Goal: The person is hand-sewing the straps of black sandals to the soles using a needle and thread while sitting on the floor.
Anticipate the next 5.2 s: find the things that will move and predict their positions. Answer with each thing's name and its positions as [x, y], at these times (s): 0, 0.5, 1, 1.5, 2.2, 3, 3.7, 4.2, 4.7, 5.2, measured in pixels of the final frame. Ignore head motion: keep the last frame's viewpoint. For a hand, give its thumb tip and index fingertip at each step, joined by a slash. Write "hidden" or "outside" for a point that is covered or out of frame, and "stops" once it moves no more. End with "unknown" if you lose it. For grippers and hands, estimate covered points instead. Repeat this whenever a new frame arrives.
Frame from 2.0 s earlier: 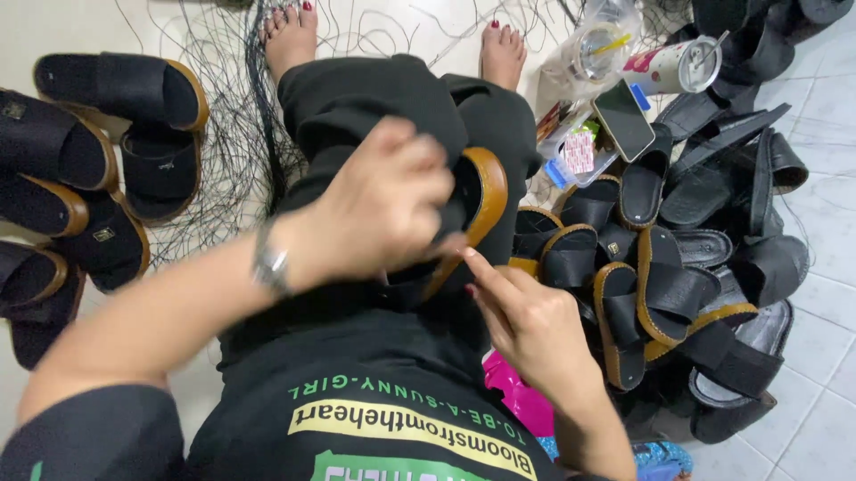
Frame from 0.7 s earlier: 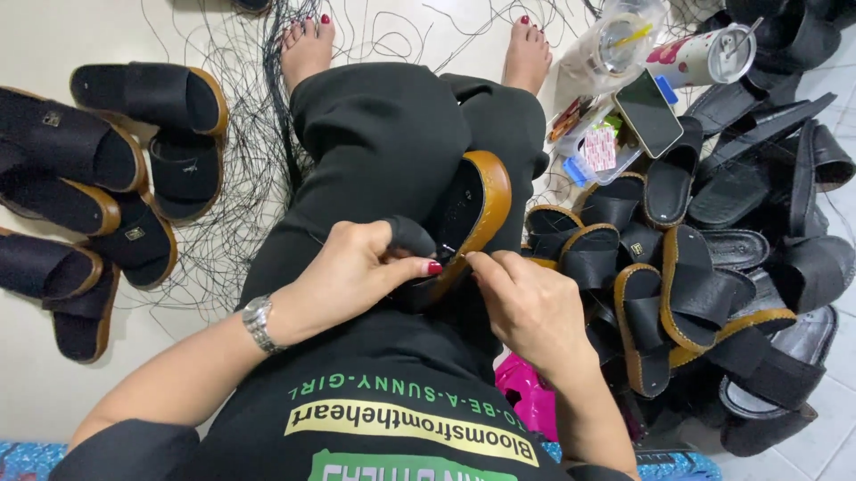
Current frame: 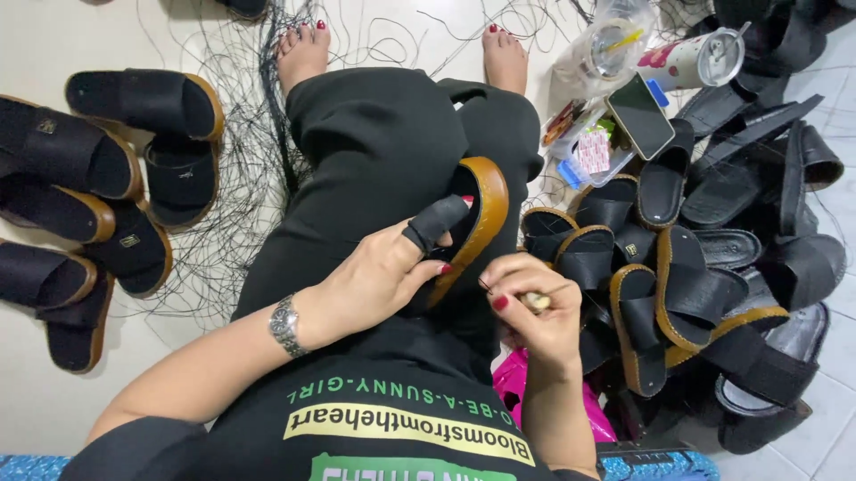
wooden-handled sewing awl: [534, 302] [535, 295] [558, 287] [546, 277] [525, 290] [502, 307] [489, 289] [495, 282] [499, 277] [516, 334]
black sewing thread: [471, 278] [472, 276] [485, 269] [445, 256] [435, 250] [419, 265] [419, 278] [434, 238] [451, 251] [438, 270]
left hand: [441, 267]/[446, 243] [448, 272]/[449, 253] [447, 261]/[443, 251] [418, 260]/[419, 249] [439, 263]/[445, 214] [376, 280]/[369, 275] [334, 275]/[345, 248] [312, 193]/[322, 169] [443, 242]/[399, 251] [401, 257]/[401, 220]
right hand: [483, 303]/[485, 296] [493, 291]/[493, 294] [522, 282]/[522, 292] [516, 280]/[521, 286] [498, 290]/[484, 281] [473, 275]/[466, 267] [490, 257]/[493, 248] unknown

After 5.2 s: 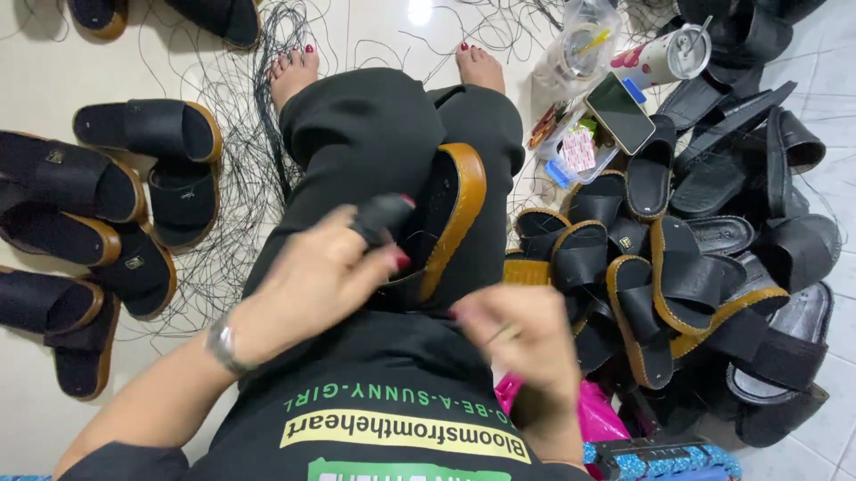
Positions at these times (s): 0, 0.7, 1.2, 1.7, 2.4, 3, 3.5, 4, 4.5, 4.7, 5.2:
black sandal with tan sole: [440, 220] [440, 220] [440, 220] [440, 220] [440, 238] [447, 225] [452, 216] [449, 231] [444, 223] [447, 221] [447, 232]
wooden-handled sewing awl: [506, 333] [491, 278] [416, 396] [499, 268] [496, 280] [479, 268] [467, 254] [560, 312] [491, 282] [474, 268] [472, 274]
black sewing thread: [425, 274] [448, 239] [409, 329] [391, 230] [418, 249] [419, 254] [385, 234] [428, 256] [386, 245] [390, 246] [434, 264]
left hand: [387, 262]/[386, 226] [434, 216]/[425, 243] [373, 269]/[399, 288] [47, 116]/[67, 110] [472, 215]/[435, 185] [452, 240]/[422, 215] [406, 281]/[426, 264] [410, 282]/[423, 268] stops
right hand: [472, 305]/[466, 301] [449, 262]/[448, 271] [433, 397]/[412, 383] [486, 277]/[465, 238] [493, 296]/[476, 239] [473, 285]/[461, 245] [473, 271]/[464, 244] [534, 340]/[508, 278] [493, 298]/[463, 244] [481, 288]/[458, 240] [494, 299]/[472, 261]

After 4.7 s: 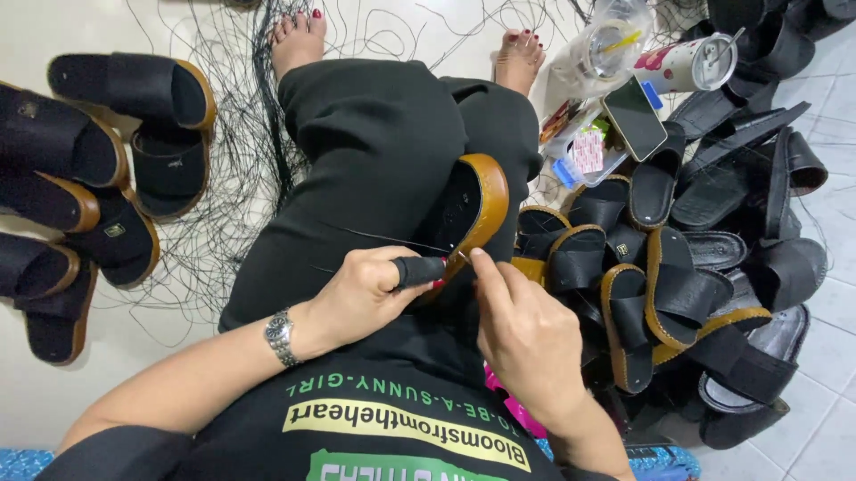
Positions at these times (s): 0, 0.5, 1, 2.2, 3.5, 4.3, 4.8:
wooden-handled sewing awl: [487, 273] [484, 278] [526, 296] [754, 329] [513, 271] [484, 259] [479, 259]
black sewing thread: [401, 242] [448, 266] [467, 268] [422, 236] [400, 233] [441, 245] [454, 253]
left hand: [428, 282]/[437, 276] [428, 286]/[440, 273] [444, 269]/[450, 239] [329, 177]/[327, 158] [91, 60]/[54, 34] [437, 267]/[413, 247] [429, 269]/[438, 249]
right hand: [491, 293]/[473, 243] [503, 305]/[486, 266] [476, 302]/[479, 301] [740, 304]/[767, 302] [508, 288]/[489, 243] [486, 278]/[481, 246] [492, 276]/[478, 253]

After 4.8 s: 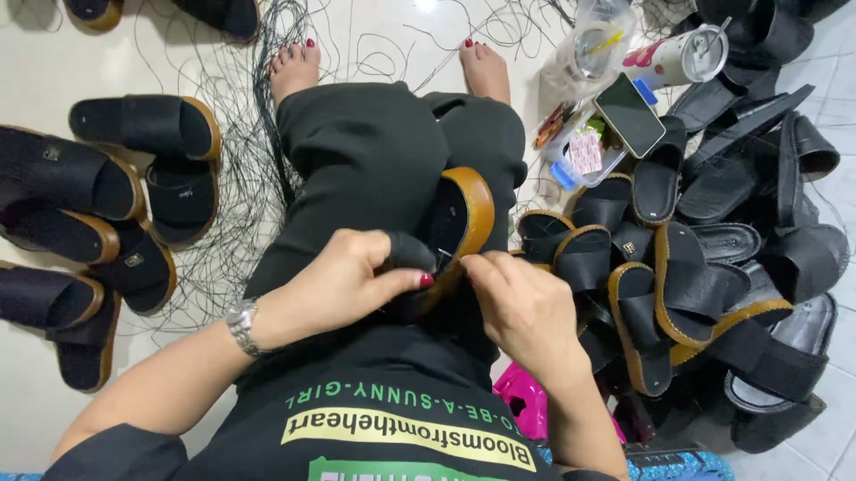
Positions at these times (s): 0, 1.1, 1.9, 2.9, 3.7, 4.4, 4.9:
wooden-handled sewing awl: [465, 265] [503, 314] [502, 292] [498, 303] [505, 289] [500, 285] [467, 268]
black sewing thread: [440, 259] [426, 266] [430, 259] [383, 218] [351, 232] [431, 252] [426, 258]
left hand: [416, 276]/[424, 256] [406, 284]/[414, 258] [398, 272]/[373, 278] [317, 198]/[295, 171] [159, 167]/[158, 163] [425, 273]/[433, 205] [410, 263]/[404, 245]
right hand: [480, 280]/[463, 258] [471, 307]/[456, 289] [470, 280]/[481, 256] [461, 325]/[463, 291] [498, 312]/[479, 268] [500, 304]/[473, 245] [475, 286]/[470, 250]

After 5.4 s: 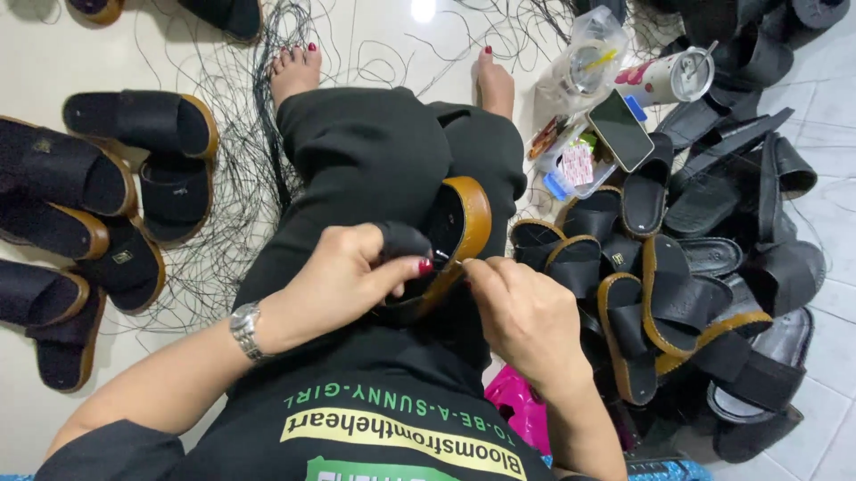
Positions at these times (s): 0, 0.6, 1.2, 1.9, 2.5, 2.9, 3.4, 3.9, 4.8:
wooden-handled sewing awl: [463, 266] [519, 300] [521, 319] [613, 288] [486, 323] [497, 263] [512, 284] [481, 250] [527, 305]
black sewing thread: [439, 259] [464, 277] [438, 268] [486, 259] [440, 290] [398, 228] [438, 248] [431, 248] [470, 283]
left hand: [421, 269]/[424, 256] [432, 274]/[445, 240] [424, 289]/[427, 272] [389, 237]/[386, 213] [442, 256]/[421, 249] [138, 120]/[114, 120] [441, 273]/[445, 196] [422, 266]/[410, 248] [441, 271]/[442, 252]
right hand: [479, 280]/[467, 260] [467, 302]/[468, 297] [483, 302]/[472, 296] [612, 263]/[633, 251] [447, 312]/[448, 308] [498, 291]/[478, 246] [515, 304]/[487, 239] [486, 267]/[482, 239] [481, 306]/[481, 288]

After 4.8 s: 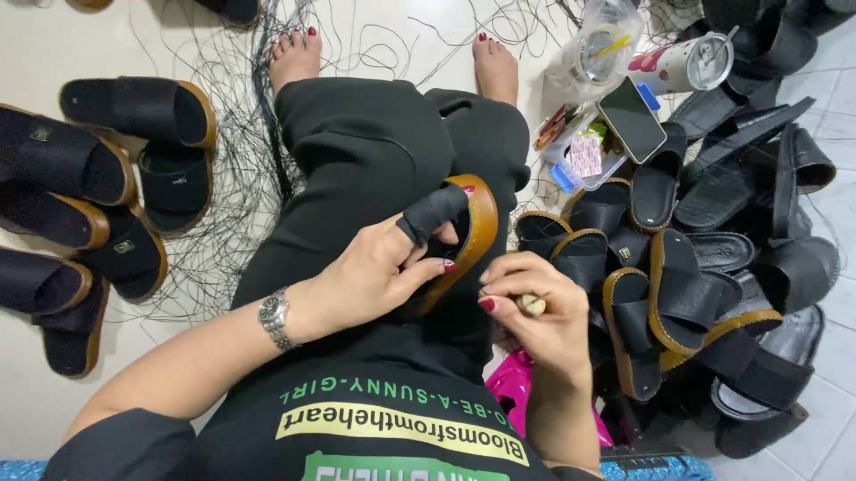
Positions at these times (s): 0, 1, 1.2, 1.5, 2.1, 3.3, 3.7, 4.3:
black sandal with tan sole: [455, 243] [457, 225] stops
wooden-handled sewing awl: [531, 303] [613, 324] [583, 303] [545, 276] [516, 278] [435, 368] [520, 271] [514, 283]
black sewing thread: [473, 281] [442, 239] [421, 223] [457, 240] [471, 262] [425, 311] [401, 215] hidden
left hand: [444, 268]/[446, 248] [340, 205]/[334, 184] [130, 85]/[101, 88] [417, 233]/[392, 224] [427, 290]/[422, 291] [403, 272]/[422, 226] [151, 127]/[105, 128] [436, 248]/[471, 171]
right hand: [484, 304]/[484, 286] [576, 272]/[578, 269] unknown

